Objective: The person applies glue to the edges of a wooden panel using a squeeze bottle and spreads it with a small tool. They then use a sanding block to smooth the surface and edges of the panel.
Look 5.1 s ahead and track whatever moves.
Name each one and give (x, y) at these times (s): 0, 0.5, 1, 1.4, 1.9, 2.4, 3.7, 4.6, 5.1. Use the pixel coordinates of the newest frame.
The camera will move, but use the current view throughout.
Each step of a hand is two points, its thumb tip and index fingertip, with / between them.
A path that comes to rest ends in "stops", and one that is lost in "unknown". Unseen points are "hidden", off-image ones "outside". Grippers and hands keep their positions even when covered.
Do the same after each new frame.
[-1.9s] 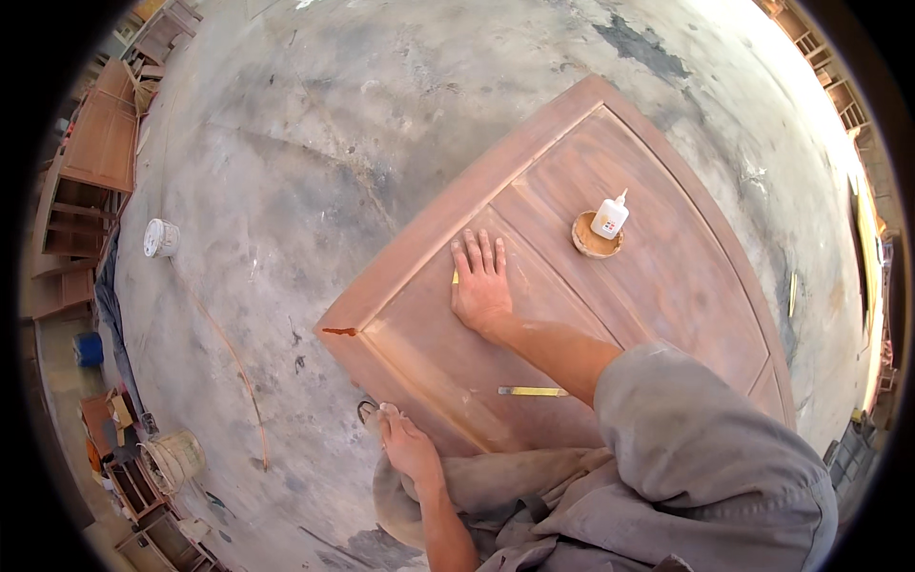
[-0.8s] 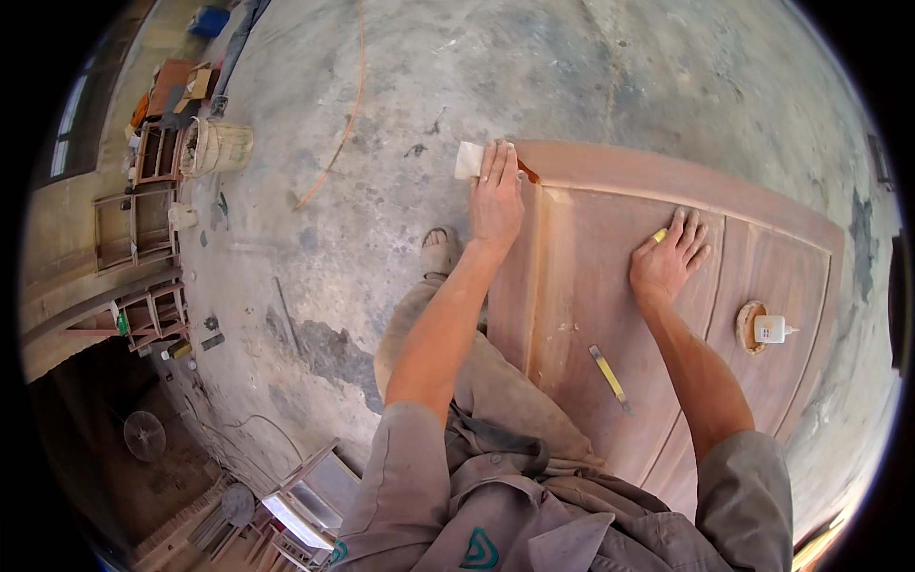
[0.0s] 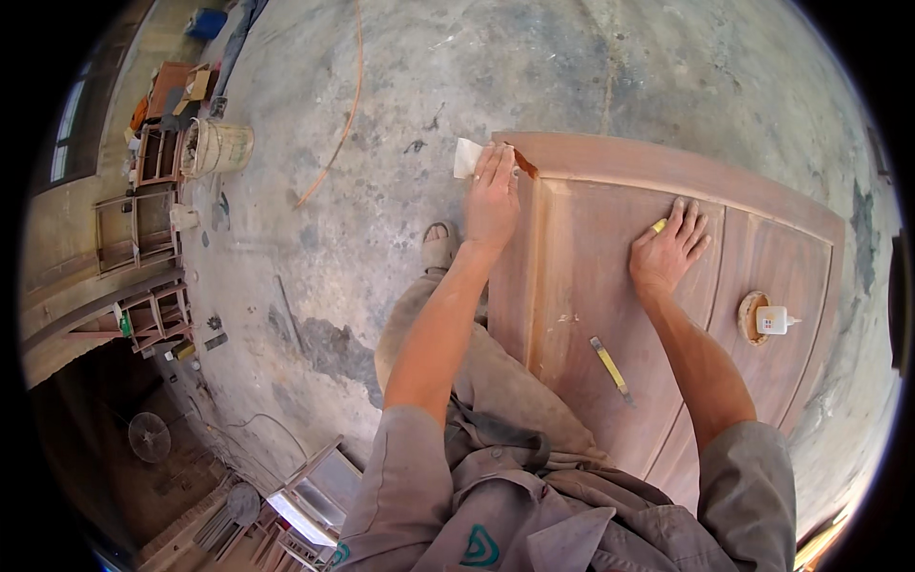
folded blue and white sandpaper: (467, 159) (486, 175) (485, 175) (484, 178) (491, 179) (450, 262) (454, 250) stops
yellow-handled scraper knife: (610, 368) (610, 368) (610, 368) (610, 368) (610, 368) (610, 368) (544, 210) (544, 189) (563, 192)
left hand: (513, 179)/(511, 150) (534, 197)/(534, 165) (531, 185)/(524, 156) (534, 195)/(529, 166) (535, 202)/(532, 174) (488, 224)/(457, 224) (494, 229)/(486, 222) stops

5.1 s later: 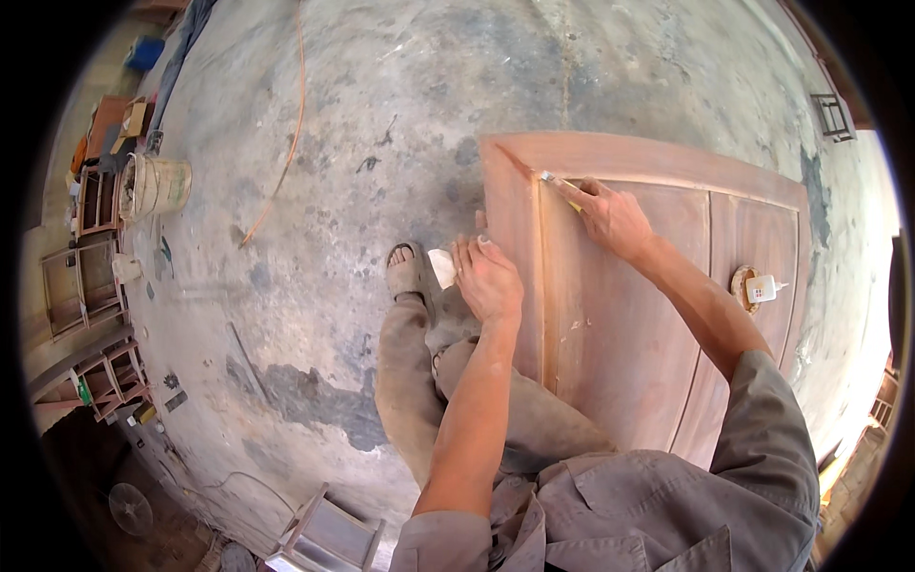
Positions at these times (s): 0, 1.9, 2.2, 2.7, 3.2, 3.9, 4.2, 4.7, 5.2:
yellow-handled scraper knife: (562, 193) (540, 182) (535, 181) (539, 185) (525, 171) (529, 176) (518, 168) (516, 164) (563, 192)
right hand: (583, 206)/(557, 179) (570, 216)/(540, 182) (562, 211)/(533, 177) (564, 216)/(537, 179) (553, 198)/(523, 166) (554, 202)/(524, 167) (542, 193)/(513, 158) (537, 189)/(509, 157) (588, 213)/(560, 178)

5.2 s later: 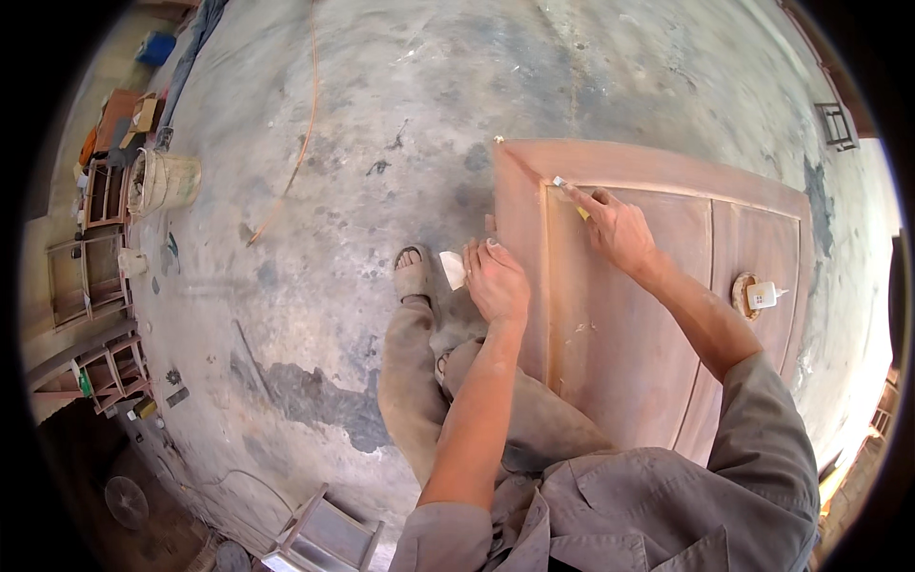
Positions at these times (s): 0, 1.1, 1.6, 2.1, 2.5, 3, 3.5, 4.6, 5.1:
folded blue and white sandpaper: (453, 269) (452, 271) (454, 269) (450, 271) (447, 272) (523, 344) (568, 359) (545, 237) (548, 228)
yellow-handled scraper knife: (570, 197) (550, 199) (539, 182) (541, 193) (567, 255) (548, 310) (598, 333) (662, 159) (649, 175)
left hand: (495, 244)/(486, 241) (493, 245)/(483, 242) (496, 243)/(486, 241) (490, 246)/(483, 244) (483, 242)/(460, 236) (520, 323)/(521, 321) (544, 326)/(565, 321) (545, 251)/(536, 207) (540, 235)/(538, 197)
right hand: (595, 219)/(568, 185) (571, 224)/(545, 192) (564, 212)/(537, 177) (560, 221)/(535, 186) (578, 281)/(573, 254) (532, 334)/(533, 313) (591, 343)/(588, 331) (660, 148)/(662, 118) (651, 168)/(651, 133)

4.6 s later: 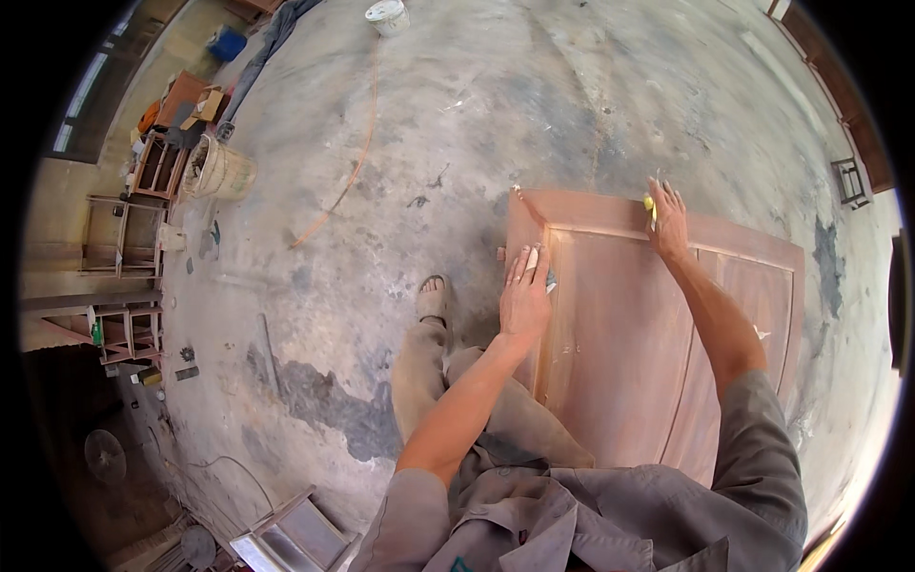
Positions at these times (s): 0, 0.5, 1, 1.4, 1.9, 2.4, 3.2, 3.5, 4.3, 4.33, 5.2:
folded blue and white sandpaper: (543, 272) (548, 266) (552, 252) (553, 254) (548, 264) (543, 241) (531, 215) (526, 215) (572, 222) (554, 217) (539, 267)
yellow-handled scraper knife: (653, 214) (642, 228) stops
left hand: (544, 285)/(538, 246) (542, 272)/(542, 240) (545, 265)/(544, 234) (546, 260)/(547, 227) (543, 267)/(540, 235) (538, 259)/(536, 227) (529, 229)/(522, 198) (521, 228)/(517, 200) (559, 225)/(563, 201) (548, 223)/(552, 198) (532, 265)/(535, 234)
right hand: (652, 204)/(655, 178) (644, 222)/(645, 192) stops

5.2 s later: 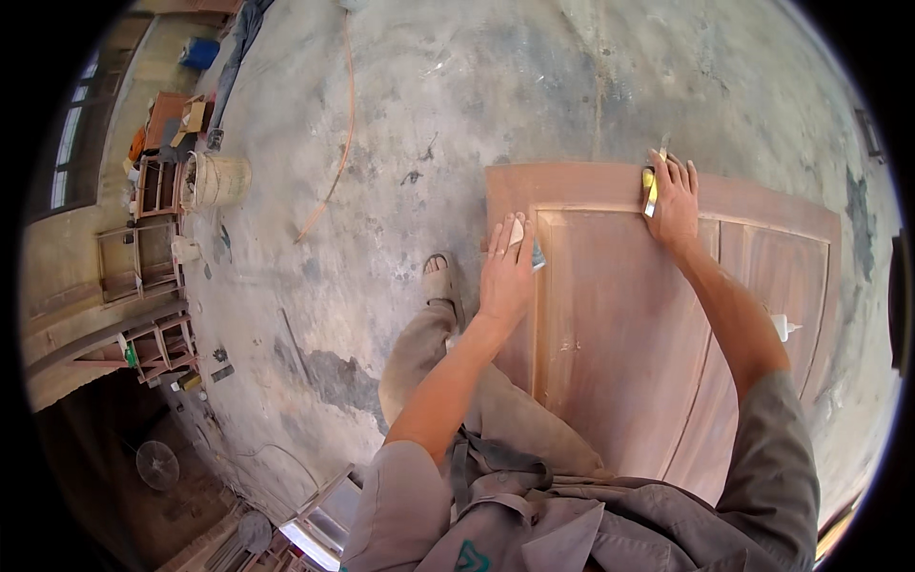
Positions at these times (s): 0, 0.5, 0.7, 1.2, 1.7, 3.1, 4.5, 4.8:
folded blue and white sandpaper: (532, 250) (547, 257) (540, 247) (558, 255) (520, 358) (507, 172) (785, 254) (783, 253)
yellow-handled scraper knife: (652, 196) (650, 192) (651, 193) (651, 192) (667, 224) (679, 303) (681, 299) (677, 291)
left hand: (524, 248)/(523, 213) (552, 274)/(553, 233) (528, 252)/(546, 220) (550, 263)/(564, 225) (524, 375)/(536, 347) (493, 189)/(533, 179) (776, 246)/(802, 271) (774, 246)/(800, 271)
right hand: (654, 187)/(655, 147) (650, 188)/(652, 148) (647, 180)/(653, 150) (647, 181)/(651, 149) (663, 216)/(678, 183) (650, 295)/(675, 264) (649, 288)/(682, 265) (644, 289)/(674, 264)

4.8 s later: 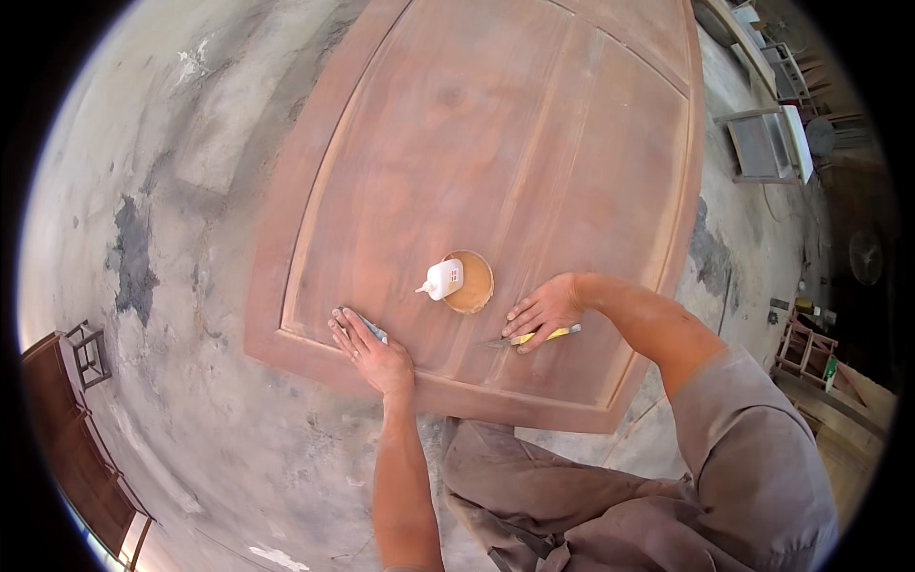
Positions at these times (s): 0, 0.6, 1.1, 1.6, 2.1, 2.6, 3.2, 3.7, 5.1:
folded blue and white sandpaper: (370, 327) (363, 327) (414, 430) (463, 451) (497, 436) (529, 365) (524, 338) (543, 118) (463, 328)
yellow-handled scraper knife: (540, 336) (538, 327) (567, 285) (587, 283) stops
small round bowl of filler: (466, 283) (466, 283) (466, 283) (459, 277) (414, 186) (418, 212) stops
white glue squeeze bottle: (443, 279) (443, 279) (443, 279) (437, 272) (388, 171) (392, 200) stops
left hand: (377, 331)/(345, 307) (368, 334)/(333, 319) (421, 436)/(387, 437) (457, 467)/(434, 466) (470, 453)/(461, 446) (507, 381)/(499, 365) (513, 361)/(509, 353) (424, 501)/(404, 503) (411, 477)/(410, 475)
right hand: (547, 327)/(521, 346) (552, 319)/(528, 337) (578, 277)/(548, 288) (481, 241)/(476, 221) (423, 158)/(426, 145) (513, 354)/(487, 345) (518, 330)/(503, 323) (529, 108)/(520, 102) (463, 315)/(457, 317)

